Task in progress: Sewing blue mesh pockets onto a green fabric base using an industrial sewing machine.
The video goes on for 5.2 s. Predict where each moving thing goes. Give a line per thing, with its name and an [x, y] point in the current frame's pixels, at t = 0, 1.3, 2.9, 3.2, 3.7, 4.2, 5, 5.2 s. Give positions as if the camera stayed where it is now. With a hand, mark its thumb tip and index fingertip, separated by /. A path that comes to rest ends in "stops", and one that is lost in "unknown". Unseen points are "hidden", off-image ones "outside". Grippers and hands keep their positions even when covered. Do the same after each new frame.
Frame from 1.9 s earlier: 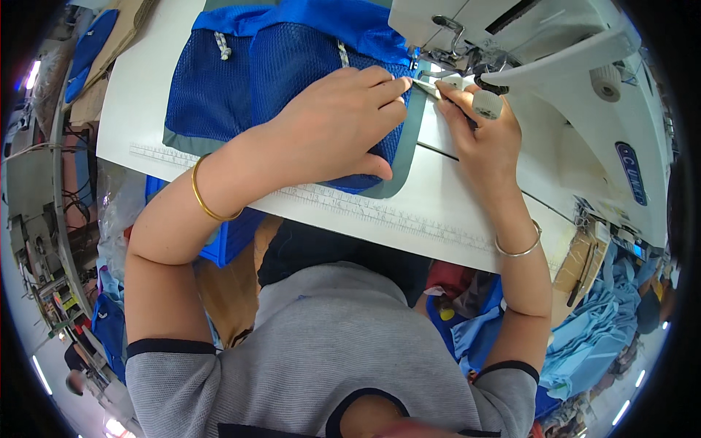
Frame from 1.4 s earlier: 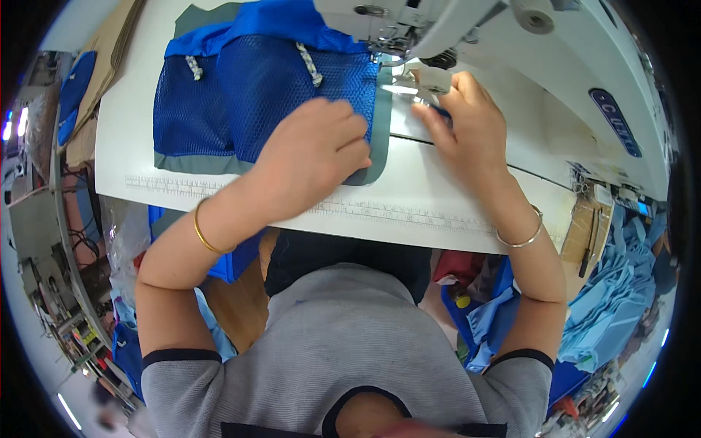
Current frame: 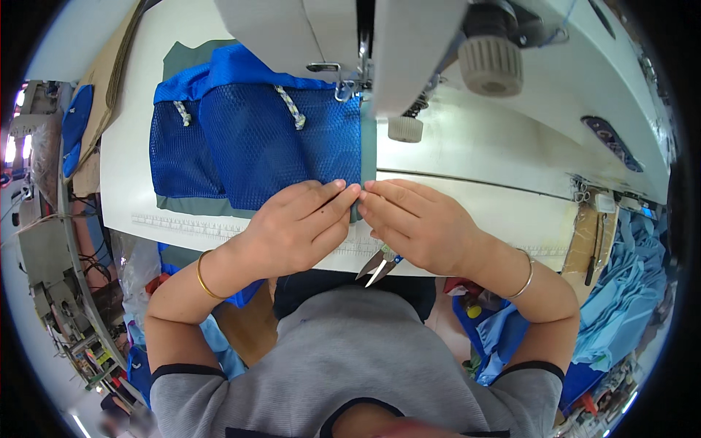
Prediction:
green fabric panel with blue mesh pockets: [261, 134] [248, 86] [253, 90] [247, 82] [244, 70] [240, 73] [222, 61] [255, 96]
thread snips with blue and green handles: [383, 261] [391, 194] [362, 199] [368, 196] [374, 179] [382, 176] [381, 179] [384, 184]
left hand: [334, 222]/[339, 212] [337, 159]/[338, 147] [330, 133]/[346, 125] [336, 135]/[343, 127] [335, 121]/[343, 117] [339, 116]/[344, 116] [319, 89]/[322, 85] [313, 71]/[319, 58]
right hand: [382, 232]/[369, 208] [379, 167]/[366, 146] [363, 169]/[355, 135] [368, 169]/[356, 139] [383, 152]/[367, 129] [386, 152]/[362, 122] [378, 150]/[366, 121] [378, 154]/[367, 128]

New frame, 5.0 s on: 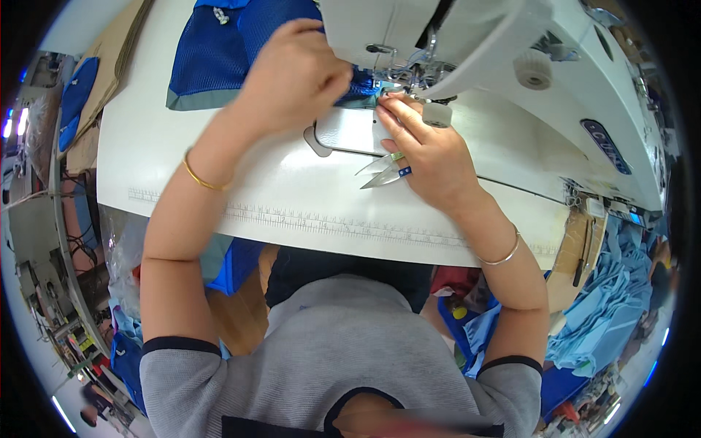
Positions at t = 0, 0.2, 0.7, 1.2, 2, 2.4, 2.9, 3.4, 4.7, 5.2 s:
green fabric panel with blue mesh pockets: [250, 38] [277, 76] [280, 168] [314, 196] [297, 186] [295, 183] [294, 184] [295, 188] [314, 199] [295, 196]
thread snips with blue and green handles: [391, 169] [395, 173] [456, 146] [468, 166] [409, 162] [408, 140] [392, 133] [363, 140] [403, 106] [392, 163]
left hand: [343, 77]/[345, 74] [337, 59]/[342, 48] [338, 117]/[314, 88] [230, 183]/[213, 165] [342, 114]/[340, 81] [337, 90]/[329, 80] [350, 83]/[350, 73] [342, 122]/[362, 101] [339, 126]/[372, 101] [349, 146]/[376, 103]
right hand: [389, 141]/[381, 112] [390, 145]/[383, 118] [428, 133]/[407, 141] [458, 127]/[448, 156] [380, 163]/[385, 162] [372, 127]/[376, 128] [361, 137]/[358, 146] [353, 156]/[362, 171] [408, 125]/[417, 115] [393, 170]/[408, 142]

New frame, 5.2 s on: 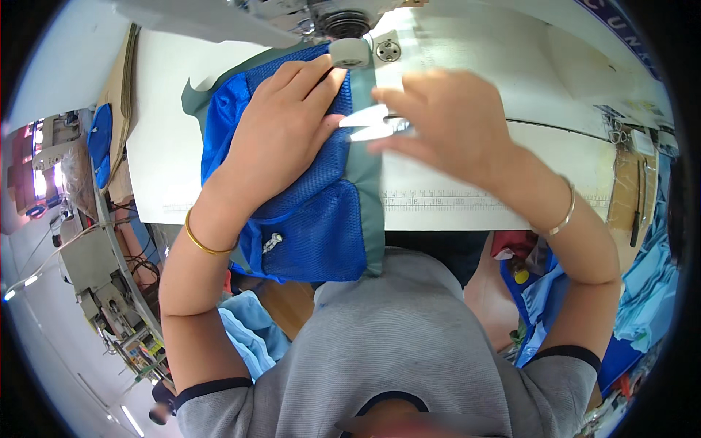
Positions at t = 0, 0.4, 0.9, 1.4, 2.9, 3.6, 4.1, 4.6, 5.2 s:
green fabric panel with blue mesh pockets: [287, 181] [286, 182] [288, 180] [289, 182] [307, 168] [293, 177] [278, 175] [261, 165] [264, 168]
thread snips with blue and green handles: [381, 124] [357, 242] [350, 237] [360, 241] [365, 49] [373, 52] [379, 55] [380, 126] [381, 104]
left hand: [333, 117]/[345, 66] [345, 139]/[351, 65] [339, 148]/[354, 64] [338, 154]/[353, 64] [328, 98]/[336, 65] [338, 115]/[341, 71] [341, 117]/[343, 72] [324, 114]/[333, 72] [326, 104]/[339, 66]
right hand: [386, 132]/[393, 97] [373, 222]/[347, 181] [374, 228]/[344, 191] [380, 227]/[356, 188] [376, 59]/[392, 56] [374, 65]/[386, 56] [391, 69]/[396, 57] [387, 112]/[362, 90] [397, 86]/[372, 61]

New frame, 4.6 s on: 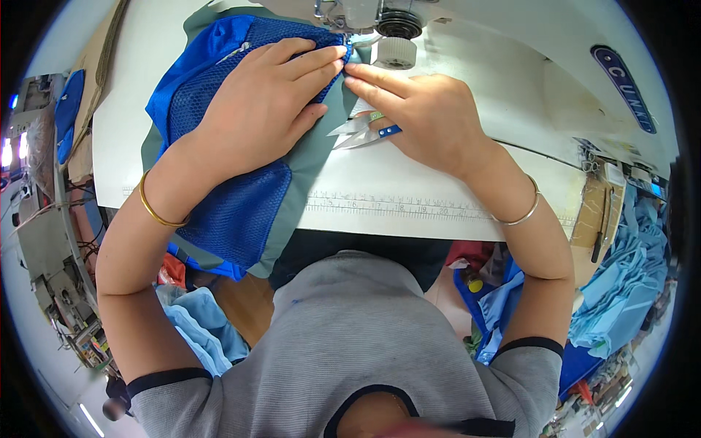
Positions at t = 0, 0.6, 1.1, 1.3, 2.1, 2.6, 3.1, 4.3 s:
green fabric panel with blue mesh pockets: [241, 153] [244, 157] [241, 166] [240, 154] [240, 152] [242, 144] [247, 148] [285, 163]
thread snips with blue and green handles: [370, 129] [374, 108] [379, 107] [385, 104] [392, 109] [384, 67] [385, 66] [425, 208]
left hand: [317, 108]/[335, 67] [321, 98]/[343, 62] [330, 90]/[347, 61] [331, 89]/[344, 64] [307, 87]/[339, 56] [308, 100]/[342, 65] [315, 102]/[345, 67] [265, 197]/[288, 172]
right hand: [378, 116]/[359, 90] [392, 92]/[374, 63] [388, 93]/[366, 65] [389, 94]/[363, 66] [388, 110]/[384, 75] [377, 79]/[391, 60] [378, 77]/[389, 53] [386, 200]/[381, 177]

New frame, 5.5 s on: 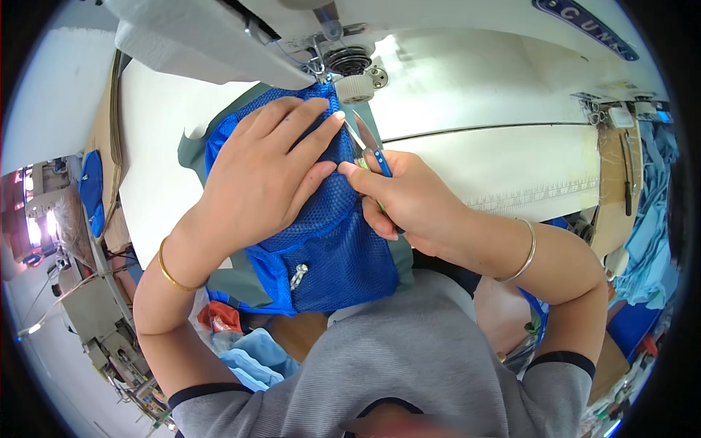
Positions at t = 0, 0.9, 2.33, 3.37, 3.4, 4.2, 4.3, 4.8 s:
green fabric panel with blue mesh pockets: [298, 208] [298, 205] [277, 183] [286, 184] stops
thread snips with blue and green handles: [372, 155] [372, 225] [371, 218] [364, 230] [364, 230] [367, 190] [367, 190] [371, 197]
left hand: [322, 171]/[327, 121] [322, 174]/[351, 123] [291, 204]/[306, 166] [314, 173]/[329, 151] [315, 173]/[330, 151] [308, 184]/[312, 152] [309, 186]/[315, 155] [314, 187]/[328, 160]
right hand: [341, 166]/[359, 188] [369, 210]/[362, 177] [380, 191]/[358, 160] [376, 207]/[362, 181] [377, 208]/[362, 181] [379, 164]/[354, 147] [379, 165]/[355, 147] [385, 173]/[365, 154]

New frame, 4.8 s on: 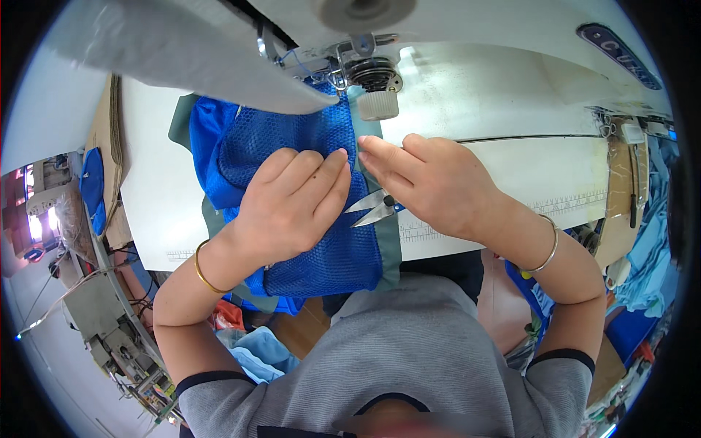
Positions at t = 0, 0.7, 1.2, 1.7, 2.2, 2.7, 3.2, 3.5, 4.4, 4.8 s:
green fabric panel with blue mesh pockets: [290, 195] [286, 186] [284, 173] [285, 166] [287, 184] [292, 184] [285, 168] [283, 150] [282, 147] [277, 150]
thread snips with blue and green handles: [381, 205] [391, 205] [397, 185] [387, 157] [378, 190] [378, 192] [389, 188] [386, 170] [384, 160] [402, 143]
left hand: [323, 194]/[338, 168] [343, 193]/[352, 170] [342, 178]/[347, 156] [331, 147]/[337, 119] [321, 145]/[329, 119] [323, 147]/[334, 115] [339, 142]/[338, 128] [334, 127]/[333, 113] [333, 116]/[329, 102] [318, 107]/[311, 103]
right hand: [396, 180]/[376, 161] [403, 179]/[378, 159] [407, 159]/[372, 140] [409, 141]/[365, 122] [389, 166]/[361, 144] [389, 168]/[363, 148] [402, 164]/[362, 144] [408, 152]/[354, 131] [407, 144]/[352, 120] [427, 134]/[390, 107]

